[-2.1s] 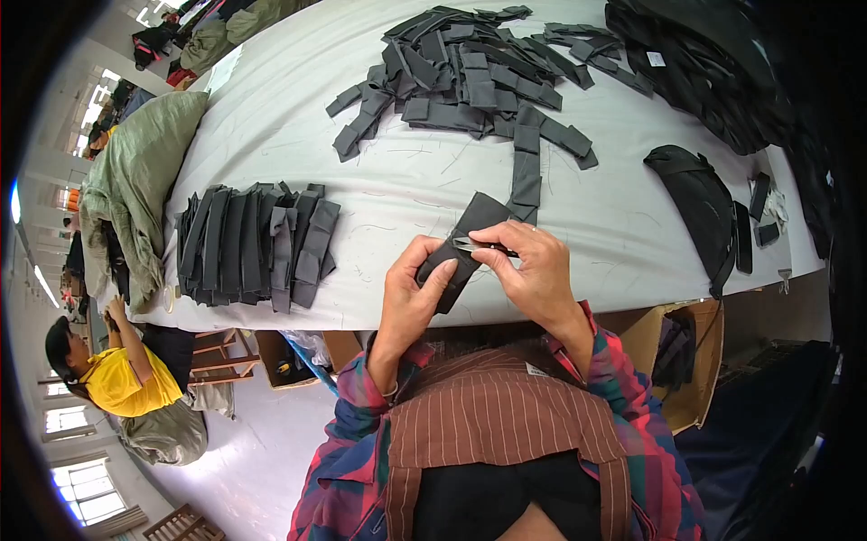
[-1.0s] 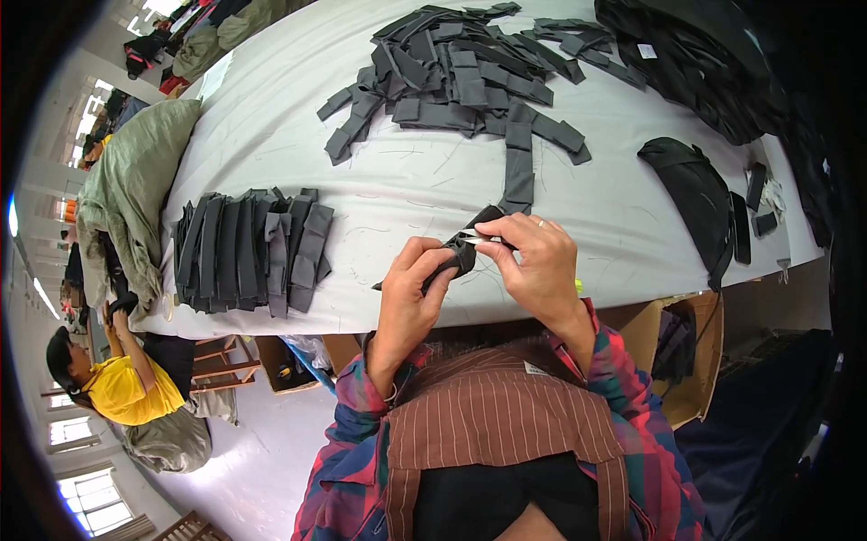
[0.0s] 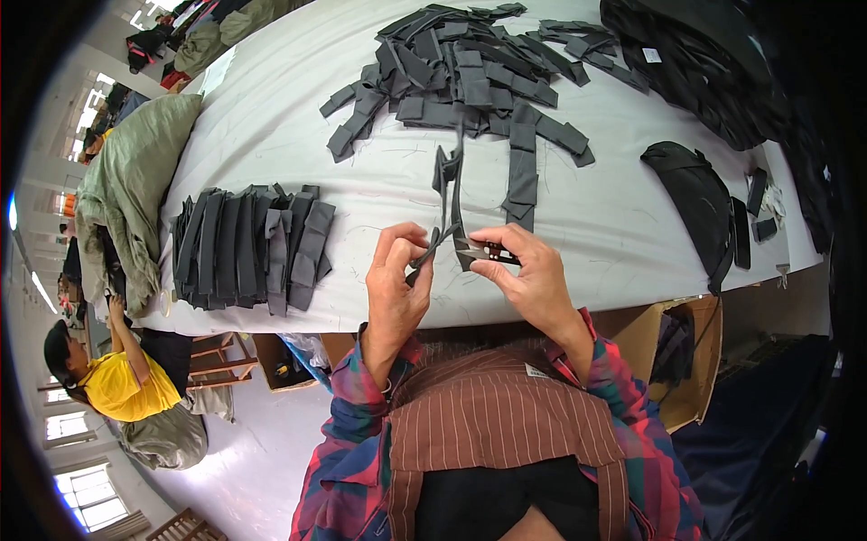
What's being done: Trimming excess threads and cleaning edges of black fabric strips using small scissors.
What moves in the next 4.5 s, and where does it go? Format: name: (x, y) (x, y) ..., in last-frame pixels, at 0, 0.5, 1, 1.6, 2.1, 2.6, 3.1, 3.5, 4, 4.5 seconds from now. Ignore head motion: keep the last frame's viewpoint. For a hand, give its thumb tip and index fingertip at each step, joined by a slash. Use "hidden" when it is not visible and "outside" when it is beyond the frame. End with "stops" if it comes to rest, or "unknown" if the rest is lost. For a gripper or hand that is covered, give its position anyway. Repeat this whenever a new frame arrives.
dark fabric strip with loops: (450, 210) (452, 217) (458, 228) (452, 222) (454, 224) (460, 228) (460, 225) (461, 230) (443, 231) (463, 237)
small thread snips with yellow cord: (490, 253) (482, 252) (489, 252) (493, 254) (482, 257) (477, 259) (482, 252) (472, 257) (489, 249) (493, 264)
left hand: (432, 261)/(421, 258) (431, 260)/(420, 263) (447, 272)/(435, 265) (437, 274)/(433, 270) (449, 268)/(442, 270) (449, 285)/(451, 275) (445, 280)/(451, 275) (451, 284)/(456, 273) (421, 248)/(423, 250) (443, 268)/(451, 241)
right hand: (472, 266)/(477, 238) (474, 260)/(476, 242) (481, 257)/(483, 243) (485, 263)/(487, 249) (478, 263)/(481, 251) (470, 263)/(482, 256) (475, 252)/(488, 250) (463, 258)/(480, 253) (472, 261)/(477, 238) (473, 265)/(479, 257)

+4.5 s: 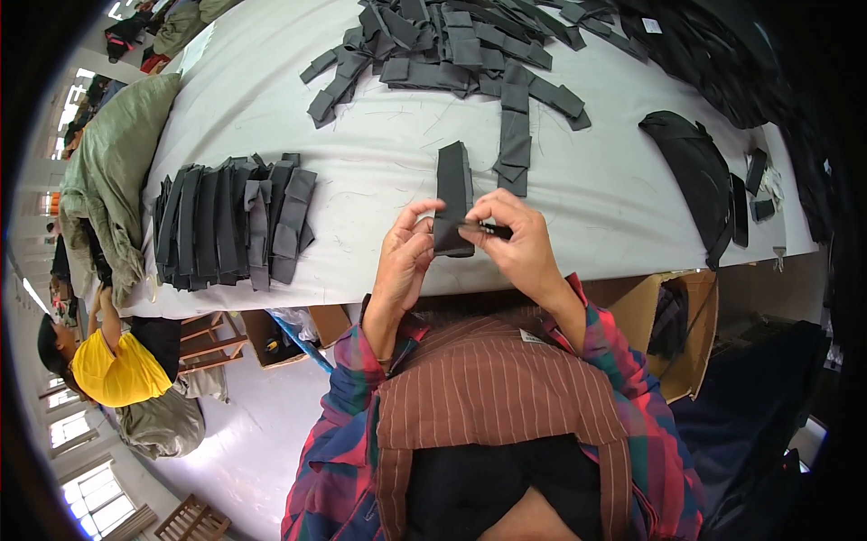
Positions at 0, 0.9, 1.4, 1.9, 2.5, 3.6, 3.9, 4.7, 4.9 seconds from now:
dark fabric strip with loops: (452, 200) (431, 193) (426, 192) (421, 190) (426, 194) (450, 272) stops
small thread snips with yellow cord: (485, 229) (474, 247) (493, 238) (492, 240) (488, 238) (495, 212) (481, 210) (477, 216) (471, 222)
left hand: (431, 234)/(440, 205) (442, 222)/(437, 216) (435, 221)/(432, 215) (433, 220)/(430, 214) (435, 223)/(432, 217) (433, 222)/(454, 216) (429, 214)/(455, 215) (440, 216)/(453, 218) (439, 217)/(452, 219)
right hand: (464, 230)/(471, 222) (477, 252)/(482, 241) (493, 245)/(500, 235) (489, 245)/(501, 238) (486, 245)/(495, 238) (494, 220)/(487, 199) (489, 218)/(483, 200) (484, 224)/(480, 207) (482, 228)/(476, 213)

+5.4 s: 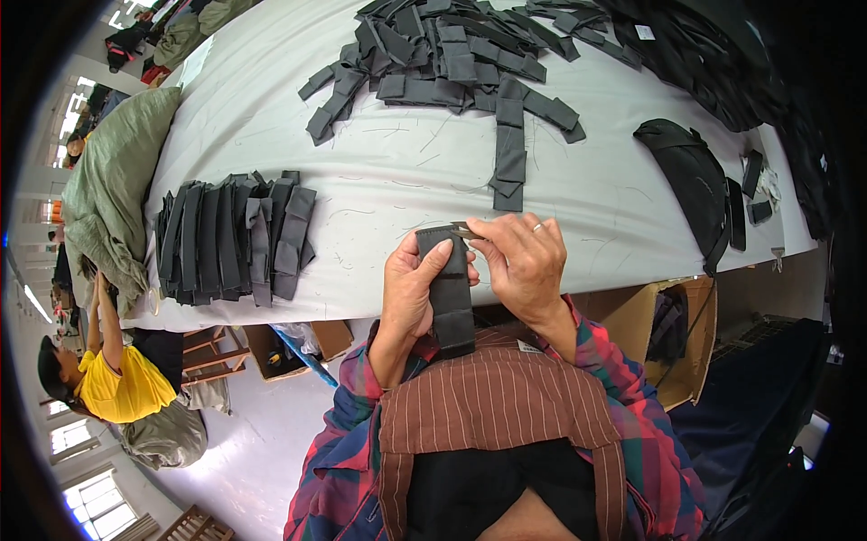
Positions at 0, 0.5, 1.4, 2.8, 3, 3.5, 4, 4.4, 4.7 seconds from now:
dark fabric strip with loops: (450, 289) (445, 287) (389, 270) (434, 238) (421, 233) stops
small thread snips with yellow cord: (471, 233) (478, 250) (491, 224) (483, 250) (507, 235) (491, 242) (482, 243) stops
left hand: (446, 241)/(452, 236) (401, 230)/(437, 214) (464, 288)/(469, 235) (425, 252)/(397, 200) (434, 258)/(372, 194) (439, 260)/(363, 196) stops
right hand: (482, 239)/(475, 224) (466, 262)/(466, 240) (473, 239)/(462, 238) (492, 247)/(485, 235) (495, 235)/(491, 215) (492, 248)/(493, 232) (489, 248)/(492, 240) stops

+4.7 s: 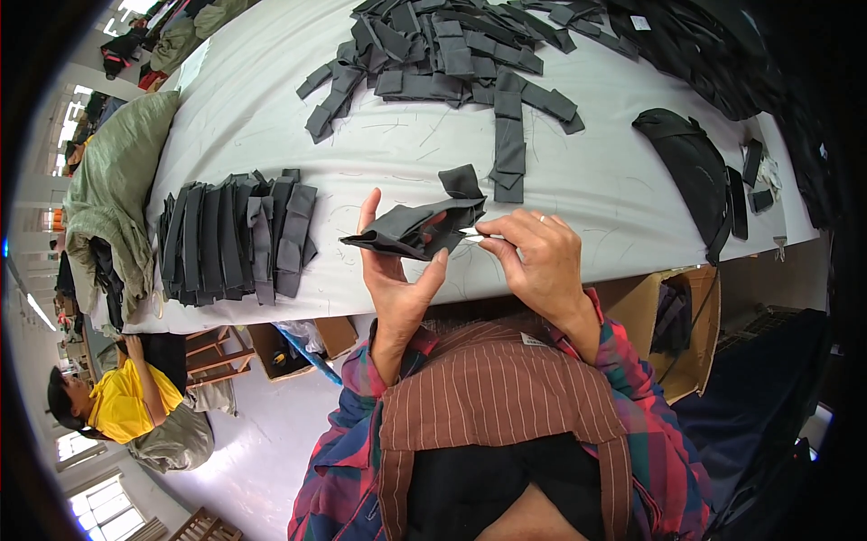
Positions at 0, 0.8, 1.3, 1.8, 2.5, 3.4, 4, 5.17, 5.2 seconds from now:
dark fabric strip with loops: (417, 225) (419, 228) (425, 231) (424, 231) (419, 238) (411, 233) (438, 245) (447, 275) (447, 275)
small thread snips with yellow cord: (484, 234) (468, 233) (458, 233) (461, 231) (456, 234) (458, 226) (521, 198) (480, 232) (480, 231)
left hand: (446, 255)/(370, 191) (447, 257)/(375, 194) (453, 262)/(384, 197) (456, 262)/(387, 195) (452, 265)/(387, 200) (447, 258)/(381, 193) (422, 240)/(411, 198) (432, 248)/(434, 214) (432, 249)/(434, 214)
right hand: (489, 241)/(492, 231) (473, 244)/(470, 229) (466, 235)/(474, 235) (469, 233)/(479, 235) (472, 240)/(475, 234) (473, 237)/(475, 231) (519, 201)/(517, 181) (488, 234)/(484, 224) (487, 235)/(484, 224)

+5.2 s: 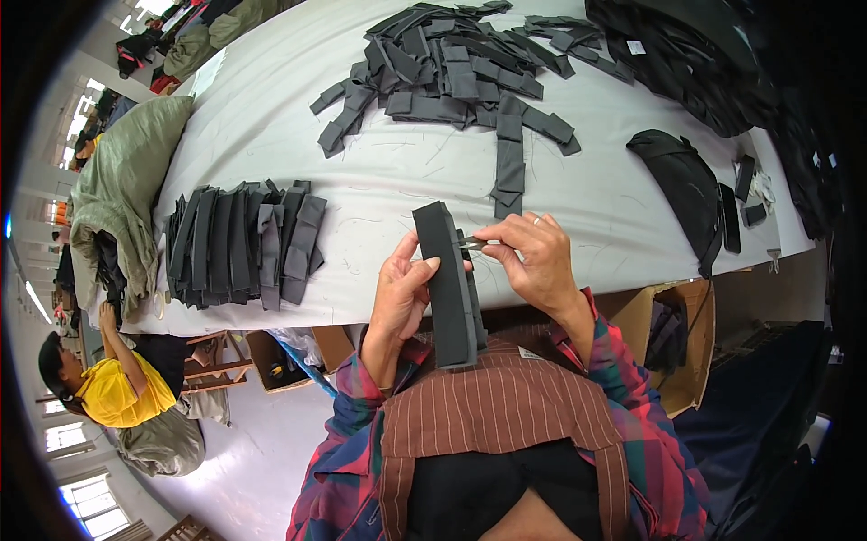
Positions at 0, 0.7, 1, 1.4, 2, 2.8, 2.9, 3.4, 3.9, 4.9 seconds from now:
dark fabric strip with loops: (450, 284) (450, 290) (454, 291) (454, 293) (455, 302) (448, 291) (452, 291) (454, 290) (451, 291) (468, 275)
small thread snips with yellow cord: (482, 243) (476, 247) (482, 247) (463, 251) (488, 246) (473, 273) (472, 266) (464, 262) (485, 253) (475, 212)
left hand: (437, 258)/(439, 227) (438, 261)/(441, 228) (445, 264)/(437, 234) (448, 268)/(438, 240) (456, 278)/(450, 246) (448, 270)/(420, 251) (452, 273)/(423, 257) (458, 279)/(436, 258) (445, 283)/(435, 269) (470, 281)/(469, 249)
right hand: (489, 247)/(486, 236) (488, 248)/(484, 242) (481, 250)/(477, 241) (470, 252)/(467, 243) (474, 248)/(481, 238) (461, 289)/(462, 264) (469, 271)/(467, 255) (471, 264)/(470, 258) (470, 264)/(473, 239) (463, 220)/(465, 204)

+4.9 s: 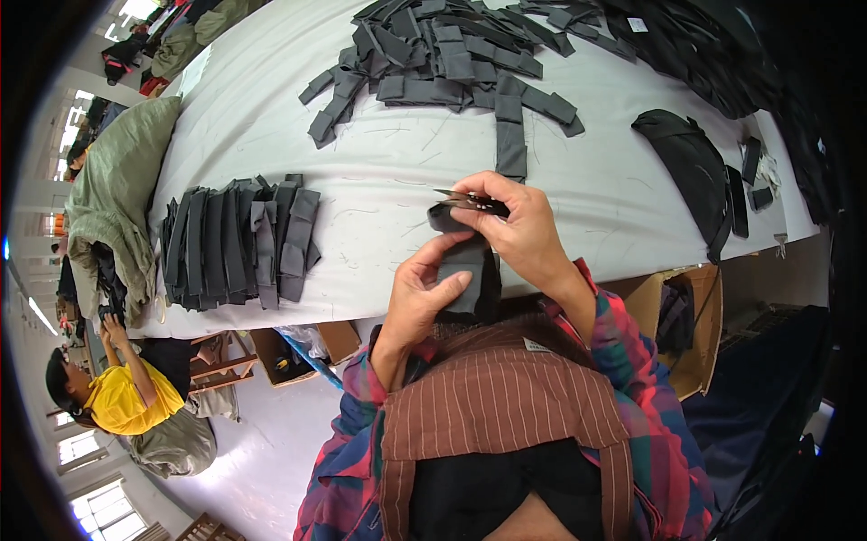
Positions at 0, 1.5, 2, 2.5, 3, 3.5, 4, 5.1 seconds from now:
dark fabric strip with loops: (469, 268) (443, 258) (452, 260) (455, 230) (494, 214) (502, 226) (526, 212) (494, 211)
small thread snips with yellow cord: (473, 202) (475, 248) (482, 231) (528, 200) (548, 189) (562, 198) (586, 190) (555, 185)
left hand: (470, 274)/(469, 239) (447, 265)/(448, 228) (468, 289)/(464, 260) outside unknown
right hand: (461, 211)/(462, 193) (483, 251)/(484, 242) (470, 239)/(471, 222) (501, 196)/(503, 199) (536, 197)/(528, 191) (543, 205)/(543, 197) (571, 201)/(567, 190) (542, 192)/(531, 183)

